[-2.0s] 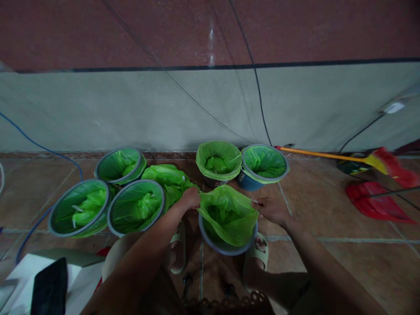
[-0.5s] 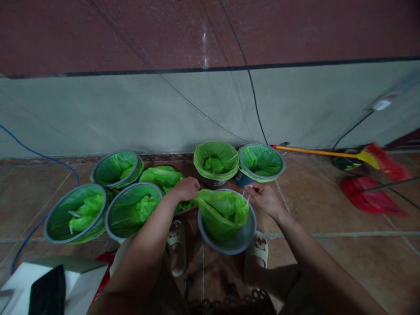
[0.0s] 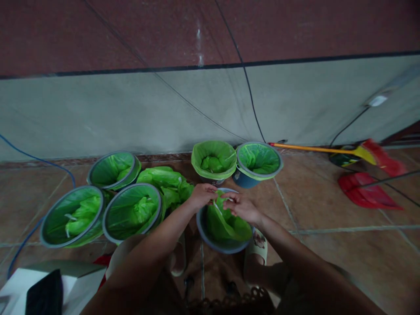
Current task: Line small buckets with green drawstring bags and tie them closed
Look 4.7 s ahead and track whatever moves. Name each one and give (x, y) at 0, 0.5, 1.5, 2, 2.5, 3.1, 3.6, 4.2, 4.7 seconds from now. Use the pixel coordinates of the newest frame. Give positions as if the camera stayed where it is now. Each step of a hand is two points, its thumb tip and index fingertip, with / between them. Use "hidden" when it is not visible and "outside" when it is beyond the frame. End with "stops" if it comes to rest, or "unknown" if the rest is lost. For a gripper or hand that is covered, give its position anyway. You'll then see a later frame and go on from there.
green bag with white drawstring: (226, 222) (226, 222) (222, 215) (224, 219) (220, 224) (218, 220) (219, 222) (219, 224) (220, 219)
left hand: (219, 196)/(220, 193) (220, 200)/(222, 195) (227, 180)/(230, 176) (232, 194)/(234, 200) unknown
right hand: (221, 205)/(220, 201) (221, 202)/(222, 207) (226, 182)/(226, 187) (233, 178)/(234, 181) (227, 196)/(221, 193) (226, 193)/(226, 191) (229, 200)/(230, 202) (227, 200)/(225, 198) unknown

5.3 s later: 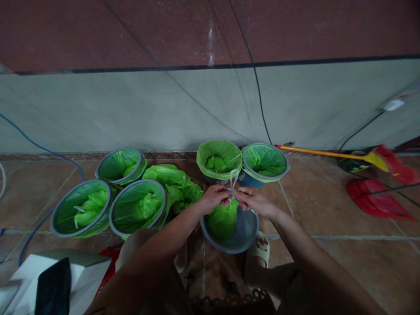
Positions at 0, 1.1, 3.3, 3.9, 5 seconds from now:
green bag with white drawstring: (222, 220) (222, 220) (237, 219) (235, 214) (175, 160)
right hand: (233, 192)/(239, 204) (230, 201)/(233, 199) (235, 189)/(238, 173) (220, 193)/(219, 194) (186, 189)/(183, 188)

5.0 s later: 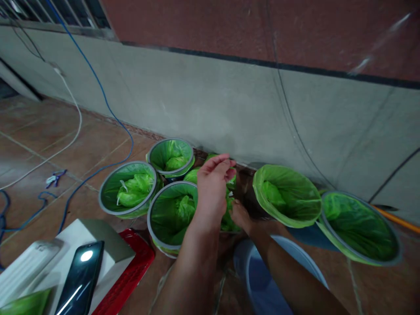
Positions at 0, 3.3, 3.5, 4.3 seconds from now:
green drawstring bag: hidden (367, 236) (357, 234) (333, 253)
left hand: (232, 162)/(230, 158) (324, 222)/(312, 234) (337, 238)/(323, 246) outside
right hand: (231, 210)/(228, 206) (350, 273)/(387, 248) (351, 271)/(377, 246) (361, 263)/(366, 247)

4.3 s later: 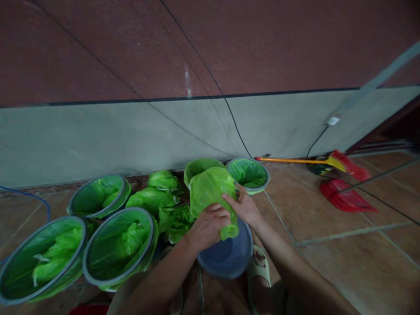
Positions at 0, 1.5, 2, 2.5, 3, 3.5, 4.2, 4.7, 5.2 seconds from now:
green drawstring bag: (213, 199) (220, 195) (220, 205) (216, 199) (237, 236) (230, 229) (220, 218) (224, 215) (220, 209)
left hand: (229, 228)/(229, 231) (167, 180)/(165, 177) (174, 186)/(176, 175) (169, 184)/(169, 172) (213, 218)/(234, 206) (215, 211)/(216, 194) (173, 189)/(173, 184) (166, 191)/(167, 190) unknown
right hand: (225, 196)/(232, 186) (270, 180)/(269, 181) (263, 185)/(264, 184) (280, 183)/(283, 180) (229, 201)/(227, 200) (240, 194)/(239, 194) (249, 196)/(243, 191) (258, 189)/(257, 185) (256, 184)/(248, 181)

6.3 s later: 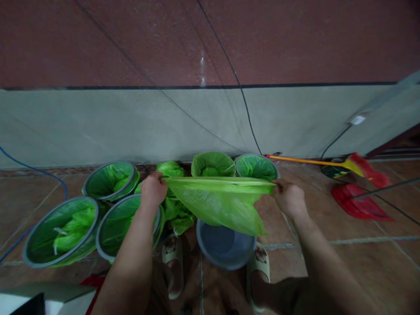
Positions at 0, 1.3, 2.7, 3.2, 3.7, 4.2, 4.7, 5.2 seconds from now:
green drawstring bag: (220, 201) (237, 220) (228, 220) (214, 209) (218, 199) (215, 191) (223, 187) (224, 200)
left hand: (162, 182)/(165, 176) (218, 197)/(216, 196) (212, 190)/(208, 186) (168, 183)/(174, 171) (165, 179)/(165, 171) (162, 177)/(160, 163) (171, 182)/(174, 172) (167, 191)/(173, 186)
right hand: (275, 189)/(269, 185) (242, 205)/(242, 200) (227, 217)/(222, 213) unknown

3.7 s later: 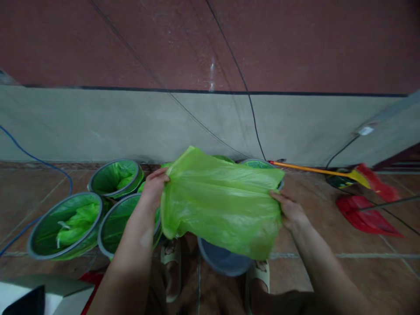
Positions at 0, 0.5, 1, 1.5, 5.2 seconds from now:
green drawstring bag: (222, 202) (219, 194) (227, 191) (227, 203) (227, 232)
left hand: (170, 179)/(171, 171) (168, 177)/(166, 163) (176, 183)/(179, 173) (170, 191)/(176, 187) unknown
right hand: (267, 192)/(269, 192) (267, 196)/(272, 183) (281, 192)/(283, 179) (275, 198)/(269, 192) (263, 251)/(268, 244)

